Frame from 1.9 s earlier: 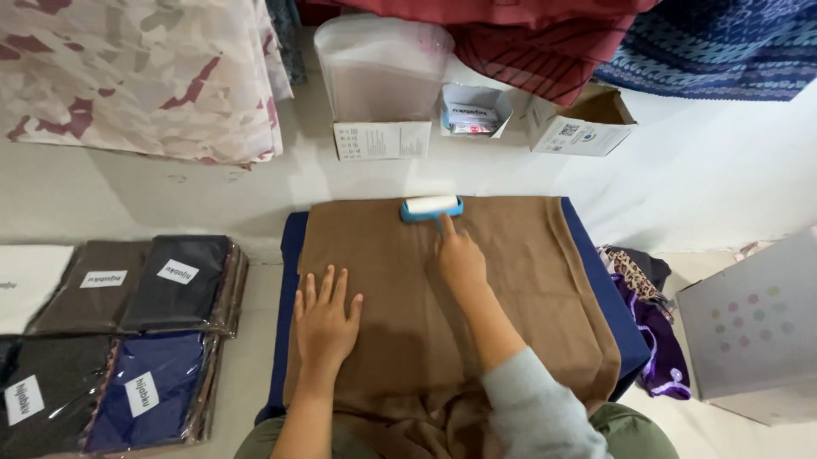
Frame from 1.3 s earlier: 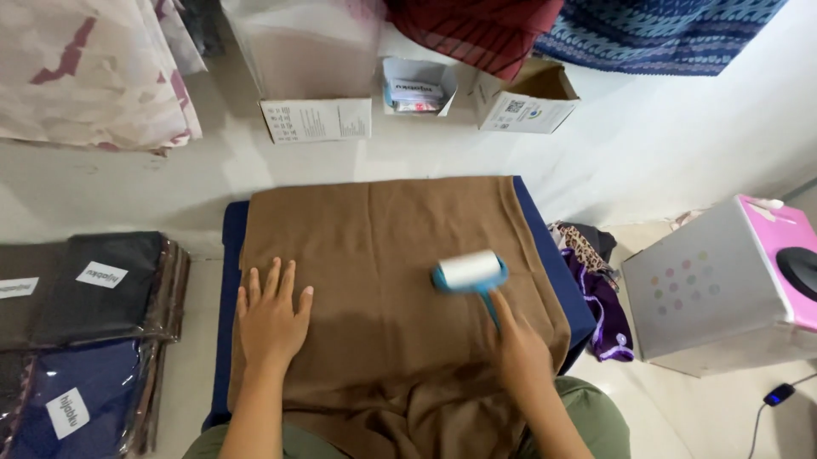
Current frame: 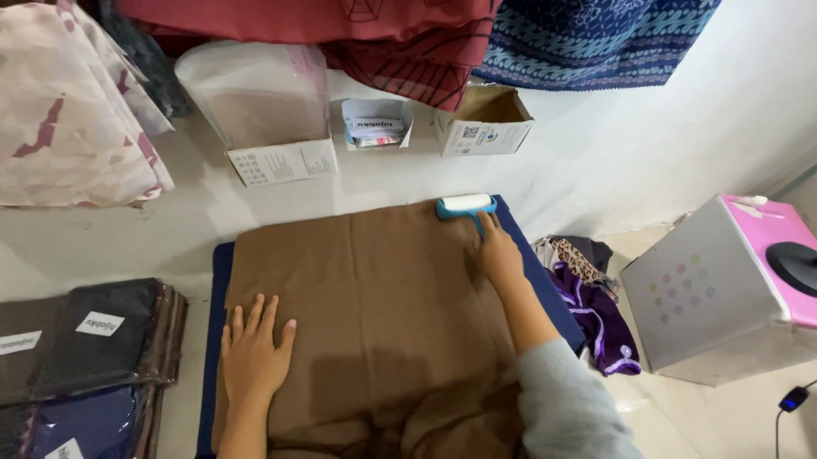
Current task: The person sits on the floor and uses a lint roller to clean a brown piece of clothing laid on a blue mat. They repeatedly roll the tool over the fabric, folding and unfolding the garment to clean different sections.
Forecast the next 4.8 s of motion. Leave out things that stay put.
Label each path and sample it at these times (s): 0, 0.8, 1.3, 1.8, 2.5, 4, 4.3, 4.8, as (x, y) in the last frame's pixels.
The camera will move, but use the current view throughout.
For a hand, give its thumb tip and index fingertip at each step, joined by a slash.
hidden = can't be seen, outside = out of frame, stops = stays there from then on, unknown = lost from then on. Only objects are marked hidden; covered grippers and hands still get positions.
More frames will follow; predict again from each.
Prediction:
blue lint roller: (468, 210) (312, 376) (523, 335) (537, 122) (506, 126) stops
brown cloth garment: (370, 325) (388, 328) (376, 329) (383, 332) (377, 331) (396, 369) (394, 310) (384, 317)
left hand: (292, 323)/(274, 297) (250, 360)/(242, 337) (248, 361)/(239, 339) (235, 361)/(221, 336) (194, 384)/(192, 401) (167, 345)/(177, 339) (191, 222)/(199, 228) (245, 244)/(237, 248)
right hand: (478, 237)/(479, 218) (358, 388)/(347, 364) (561, 344)/(539, 319) (552, 181)/(563, 137) (569, 341)/(562, 359) (586, 275)/(585, 279) (556, 181)/(555, 183) (500, 210)/(505, 211)

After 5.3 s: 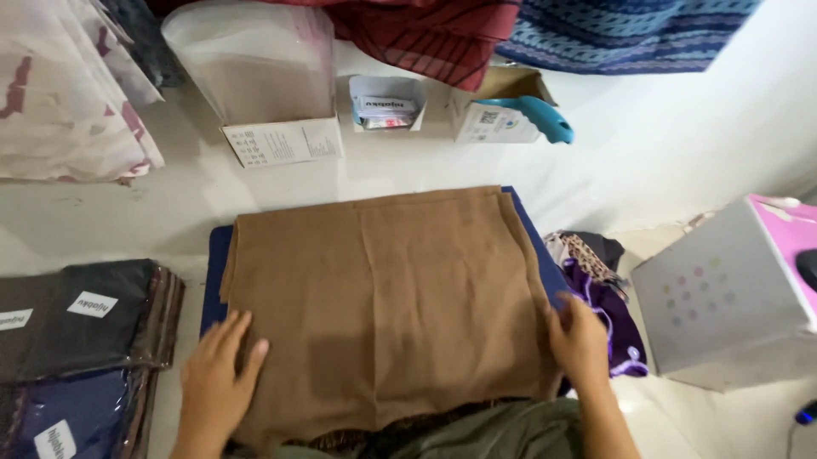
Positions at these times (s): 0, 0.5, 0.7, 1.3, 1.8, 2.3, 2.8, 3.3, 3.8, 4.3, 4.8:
blue lint roller: (531, 112) (531, 112) (531, 112) (510, 107) (381, 358) (255, 296) (374, 327) (340, 273) (406, 292) (410, 275) (441, 270)
brown cloth garment: (386, 312) (392, 310) (391, 313) (393, 323) (393, 323) (393, 323) (401, 302) (399, 304) (402, 316) (398, 311) (394, 312)
left hand: (262, 343)/(246, 314) (242, 395)/(218, 397) (239, 396)/(219, 396) (173, 341)/(182, 337) (198, 334)/(210, 330) (180, 342)/(195, 318) (287, 318)/(273, 295) (286, 319)/(271, 294) (292, 322)/(275, 295) (289, 324)/(273, 296) (285, 325)/(270, 298)
right hand: (549, 309)/(558, 297) (568, 339)/(583, 328) (564, 339)/(580, 325) (539, 121)/(532, 98) (433, 392)/(418, 362) (282, 326)/(273, 297) (399, 362)/(389, 330) (362, 315)/(358, 284) (421, 328)/(419, 293) (429, 322)/(429, 288) (452, 314)/(455, 281)

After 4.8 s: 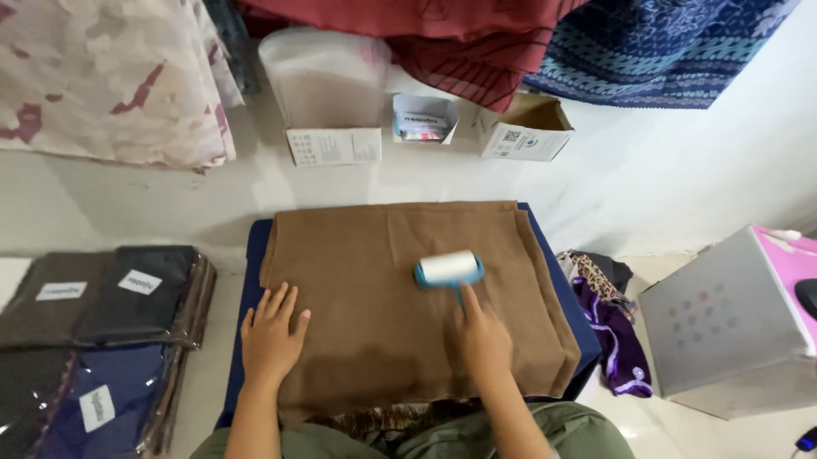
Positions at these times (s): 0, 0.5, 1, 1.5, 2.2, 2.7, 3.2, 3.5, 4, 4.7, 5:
blue lint roller: (451, 275) (477, 303) (487, 249) (522, 328) (506, 219) (576, 332) (333, 333) (511, 326) (587, 229) (556, 132) (556, 132)
left hand: (307, 313)/(295, 289) (306, 317)/(293, 291) (307, 317)/(293, 292) (303, 317)/(290, 292) (303, 315)/(290, 291) (299, 315)/(289, 288) (287, 325)/(281, 304) (289, 327)/(282, 306) (284, 324)/(274, 301) (258, 328)/(256, 324) (252, 355)/(238, 384)
right hand: (459, 316)/(463, 287) (489, 350)/(490, 315) (498, 284)/(500, 257) (534, 378)/(537, 341) (519, 244)/(520, 227) (597, 370)/(591, 339) (373, 336)/(359, 319) (553, 328)/(526, 311) (628, 272)/(619, 233) (594, 305)/(587, 317) (566, 355)/(566, 355)

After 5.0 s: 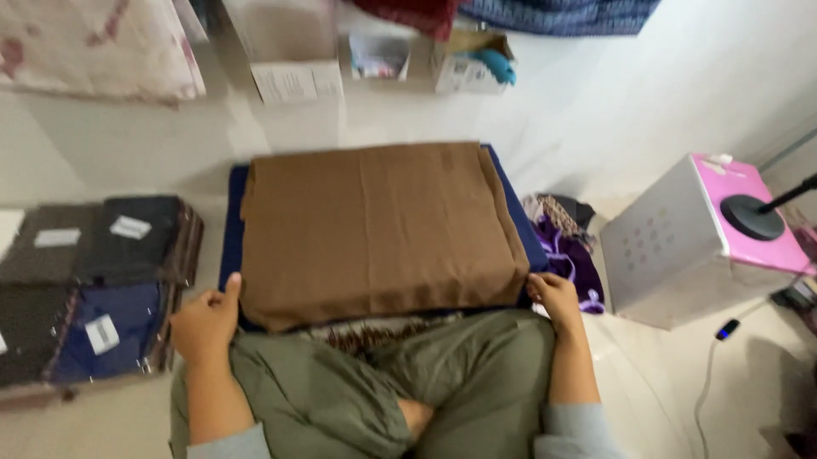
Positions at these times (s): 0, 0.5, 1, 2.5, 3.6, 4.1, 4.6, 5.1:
blue lint roller: (492, 62) (492, 62) (492, 62) (492, 62) (476, 61) (374, 252) (413, 250) (554, 251)
brown cloth garment: (379, 236) (383, 244) (383, 231) (374, 224) (374, 224) (378, 219) (376, 217) (376, 225)
left hand: (239, 281)/(229, 309) (262, 327)/(244, 328) (238, 285)/(235, 289) (270, 265)/(254, 252) (278, 262)/(275, 250) (275, 262)/(269, 247) (276, 262)/(270, 246) (273, 260)/(259, 240)
right hand: (525, 277)/(526, 279) (519, 295)/(521, 292) (531, 260)/(531, 262) (493, 246)/(485, 228) (492, 76)/(499, 57) (414, 251)/(396, 226) (460, 246)/(432, 237) (604, 254)/(567, 237)

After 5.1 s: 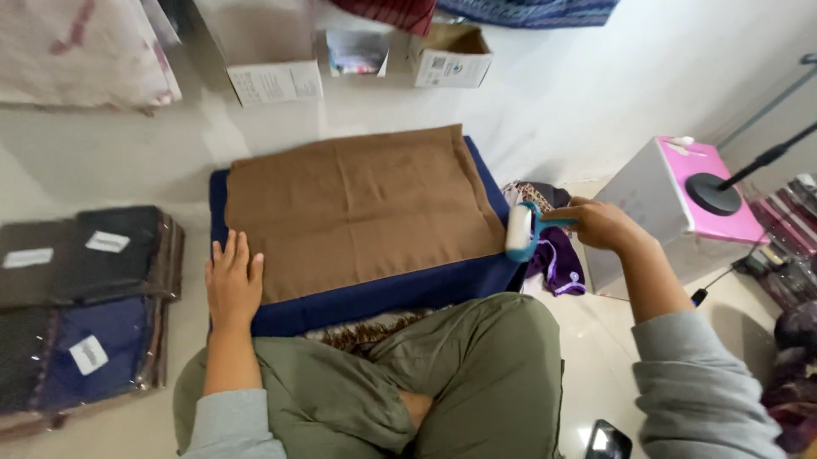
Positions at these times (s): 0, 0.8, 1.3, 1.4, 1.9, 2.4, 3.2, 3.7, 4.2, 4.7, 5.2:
blue lint roller: (529, 229) (511, 106) (482, 31) (476, 47) (473, 55) stops
brown cloth garment: (357, 214) (368, 212) (368, 212) (368, 212) (361, 216) (356, 205) (358, 190) (366, 196) (359, 205) (372, 213) (390, 295)
left hand: (258, 255)/(242, 236) (248, 180)/(235, 155) (293, 296)/(290, 270) (283, 313)/(283, 281) (261, 294)/(251, 294) (256, 283)/(255, 285) (258, 205)/(251, 212) (242, 190)/(238, 192) (253, 197)/(252, 192) (251, 201)/(248, 204) (243, 278)/(246, 286)
right hand: (574, 228)/(540, 216) (546, 142)/(544, 109) (506, 73)/(508, 42) (497, 73)/(501, 49) (499, 229)/(486, 221) (500, 227)/(492, 222) (475, 187)/(479, 193) (483, 163)/(486, 164) (459, 166)/(465, 168) (483, 187)/(486, 187) (522, 235)/(516, 238)

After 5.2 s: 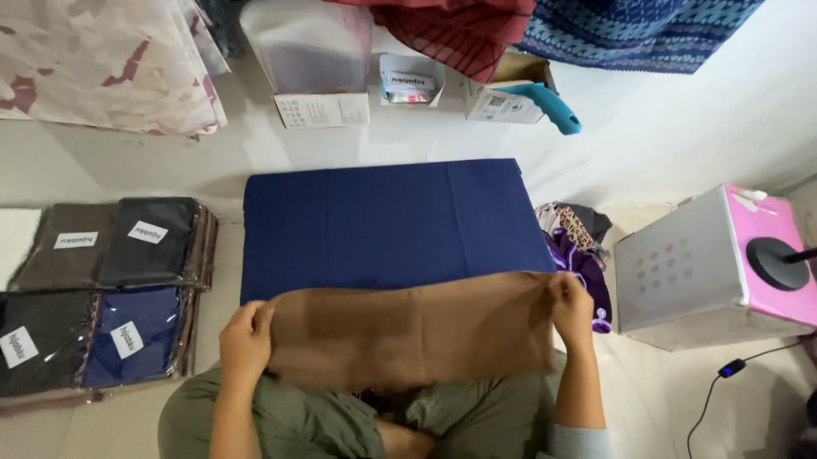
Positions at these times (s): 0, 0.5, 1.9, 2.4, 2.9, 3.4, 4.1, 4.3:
blue lint roller: (539, 99) (539, 99) (520, 84) (333, 274) (302, 211) (361, 213) (426, 280) (406, 208)
brown cloth garment: (411, 331) (407, 254) (406, 263) (412, 261) (416, 255) (419, 260) (411, 258) (407, 260)
left hand: (268, 308)/(270, 314) (257, 152)/(258, 179) (291, 271)/(282, 252) (286, 271)/(285, 257) (286, 269)/(280, 256) (336, 264)/(325, 241) stops
right hand: (557, 288)/(550, 291) (559, 145)/(555, 156) (544, 102)/(547, 92) (358, 307)/(350, 280) (331, 242)/(321, 220) (373, 249)/(374, 222) (440, 325)/(443, 290) (412, 245)/(418, 217)

